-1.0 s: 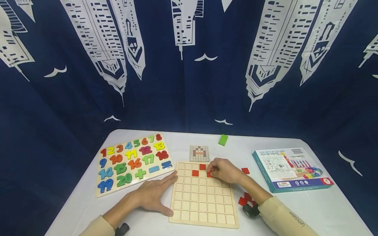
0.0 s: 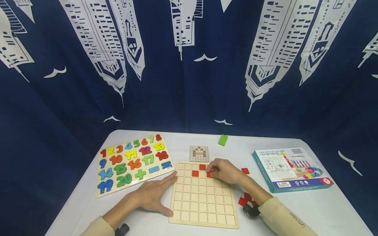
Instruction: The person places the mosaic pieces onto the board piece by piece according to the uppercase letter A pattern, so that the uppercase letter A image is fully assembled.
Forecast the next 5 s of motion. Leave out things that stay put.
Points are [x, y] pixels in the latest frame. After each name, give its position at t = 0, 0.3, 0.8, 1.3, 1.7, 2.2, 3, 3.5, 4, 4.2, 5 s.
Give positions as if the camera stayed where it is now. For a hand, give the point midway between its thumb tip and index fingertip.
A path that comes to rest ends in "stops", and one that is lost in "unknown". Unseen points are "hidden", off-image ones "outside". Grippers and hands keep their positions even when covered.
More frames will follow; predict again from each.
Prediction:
red square mosaic tile: [242, 202] [242, 202] [242, 202] [242, 202] [242, 202] [242, 202] [240, 200] [240, 197] [239, 195] [238, 192] [237, 190]
right hand: [213, 174] [213, 174] [215, 174] [223, 174] [230, 177] [238, 190] [243, 200] [244, 201] [243, 198] [242, 194] [240, 190]

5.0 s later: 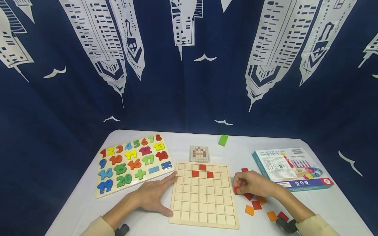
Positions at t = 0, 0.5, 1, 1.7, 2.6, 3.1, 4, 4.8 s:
red square mosaic tile: [237, 190] [233, 190] [228, 189] [217, 183] [200, 179] [190, 180] [187, 180] [187, 180]
right hand: [240, 190] [235, 189] [230, 188] [219, 181] [203, 178] [194, 178] [191, 179] [191, 179]

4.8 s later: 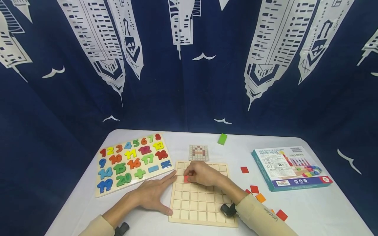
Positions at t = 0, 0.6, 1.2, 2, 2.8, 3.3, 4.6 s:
right hand: [190, 178] [189, 178] [189, 179] [192, 177] [216, 179] [229, 180] [249, 194]

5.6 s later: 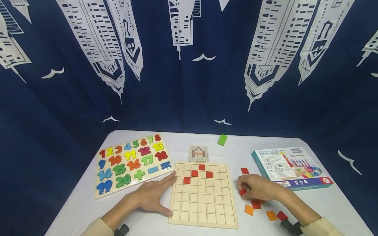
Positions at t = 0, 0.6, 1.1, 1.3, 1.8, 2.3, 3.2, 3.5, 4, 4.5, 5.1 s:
red square mosaic tile: [243, 192] [240, 192] [236, 191] [233, 191] [222, 189] [205, 187] [188, 188] stops
right hand: [245, 196] [240, 195] [237, 192] [234, 192] [224, 189] [208, 187] [193, 187] stops

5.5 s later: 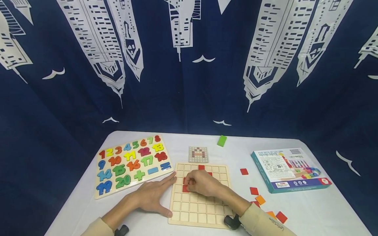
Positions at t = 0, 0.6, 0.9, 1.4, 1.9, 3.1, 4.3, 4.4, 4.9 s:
red square mosaic tile: [244, 171] [244, 171] [244, 171] [244, 171] hidden [245, 170] [237, 171] [236, 171] [232, 172]
right hand: [190, 188] [190, 188] [190, 187] [204, 179] [229, 173] [245, 172] [237, 171] [237, 171] [232, 171]

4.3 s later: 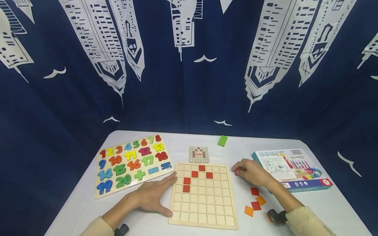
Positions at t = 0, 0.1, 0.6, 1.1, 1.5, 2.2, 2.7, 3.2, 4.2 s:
red square mosaic tile: [238, 171] [237, 171] [233, 173] [226, 174] [222, 174] [205, 179] [198, 184] [191, 191] [185, 197]
right hand: [238, 171] [238, 171] [233, 171] [227, 172] [222, 172] [208, 178] [201, 183] [194, 189] [189, 196]

